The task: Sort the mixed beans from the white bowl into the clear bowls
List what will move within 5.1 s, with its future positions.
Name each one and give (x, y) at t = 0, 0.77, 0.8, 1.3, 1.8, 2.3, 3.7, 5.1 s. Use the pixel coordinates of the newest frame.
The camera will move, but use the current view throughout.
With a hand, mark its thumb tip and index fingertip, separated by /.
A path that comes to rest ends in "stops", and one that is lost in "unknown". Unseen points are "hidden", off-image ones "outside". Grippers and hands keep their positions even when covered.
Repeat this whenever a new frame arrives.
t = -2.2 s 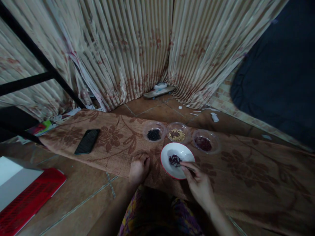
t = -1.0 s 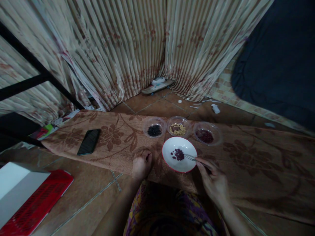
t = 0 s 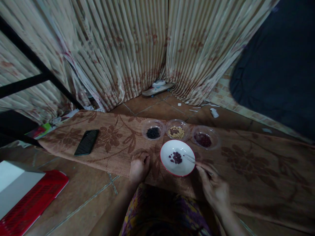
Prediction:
metal tweezers: (196, 164) (209, 159) (207, 159) (197, 165) (196, 165) (196, 164) (220, 155) (195, 165)
right hand: (199, 167)/(196, 164) (214, 161)/(213, 157) (212, 162)/(210, 158) (199, 168)/(196, 164) (198, 168)/(195, 165) (198, 167)/(195, 165) (219, 157)/(217, 154) (196, 169)/(194, 166)

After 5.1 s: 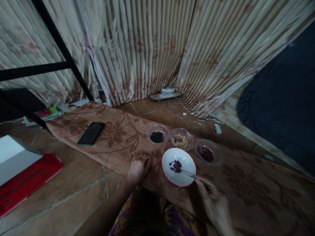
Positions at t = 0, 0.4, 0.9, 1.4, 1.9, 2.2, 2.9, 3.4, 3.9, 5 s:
metal tweezers: (195, 178) (202, 175) (224, 169) (195, 172) (193, 172) (190, 174) (231, 165) (198, 172) (194, 174) (194, 174)
right hand: (197, 181)/(194, 178) (207, 179)/(204, 175) (224, 171)/(222, 168) (197, 176)/(194, 173) (194, 176)/(191, 173) (191, 179)/(186, 174) (234, 164)/(232, 163) (201, 177)/(197, 174) (195, 178)/(192, 174) (196, 178)/(193, 174)

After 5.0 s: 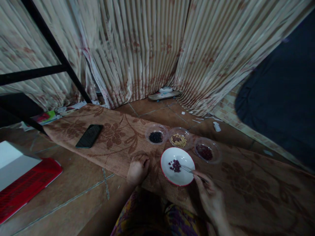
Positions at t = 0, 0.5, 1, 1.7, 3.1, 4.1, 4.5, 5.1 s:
metal tweezers: (193, 172) (193, 172) (197, 172) (216, 171) (199, 173) (203, 171) (198, 174) (202, 175)
right hand: (195, 177)/(193, 173) (195, 176)/(192, 173) (200, 174)/(198, 172) (215, 173)/(214, 169) (203, 174)/(201, 173) (208, 171)/(209, 172) (202, 170)/(204, 175) (210, 173)/(204, 175)

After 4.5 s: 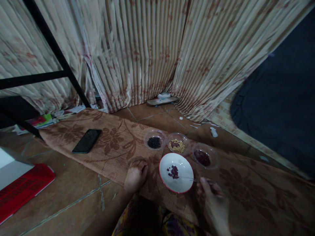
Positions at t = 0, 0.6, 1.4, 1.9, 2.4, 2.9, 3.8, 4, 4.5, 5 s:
metal tweezers: (197, 180) (201, 182) (203, 184) (202, 185) (196, 181) (191, 168) (185, 173) (185, 173) (182, 174) (183, 171)
right hand: (201, 177)/(202, 181) (208, 179)/(203, 181) (213, 182)/(209, 186) (212, 184)/(207, 180) (198, 183)/(196, 181) (185, 167)/(184, 168) (179, 171)/(179, 169) stops

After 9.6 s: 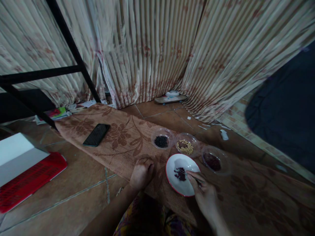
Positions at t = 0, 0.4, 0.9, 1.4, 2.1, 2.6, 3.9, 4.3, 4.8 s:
metal tweezers: (193, 178) (193, 178) (231, 172) (227, 181) (203, 182) (203, 180) (241, 175) (222, 188) (206, 188)
right hand: (189, 176)/(185, 173) (190, 175)/(185, 173) (228, 171)/(224, 169) (224, 183)/(221, 178) (202, 183)/(198, 179) (201, 182)/(197, 178) (240, 173)/(236, 171) (220, 187)/(218, 184) (206, 190)/(203, 188)

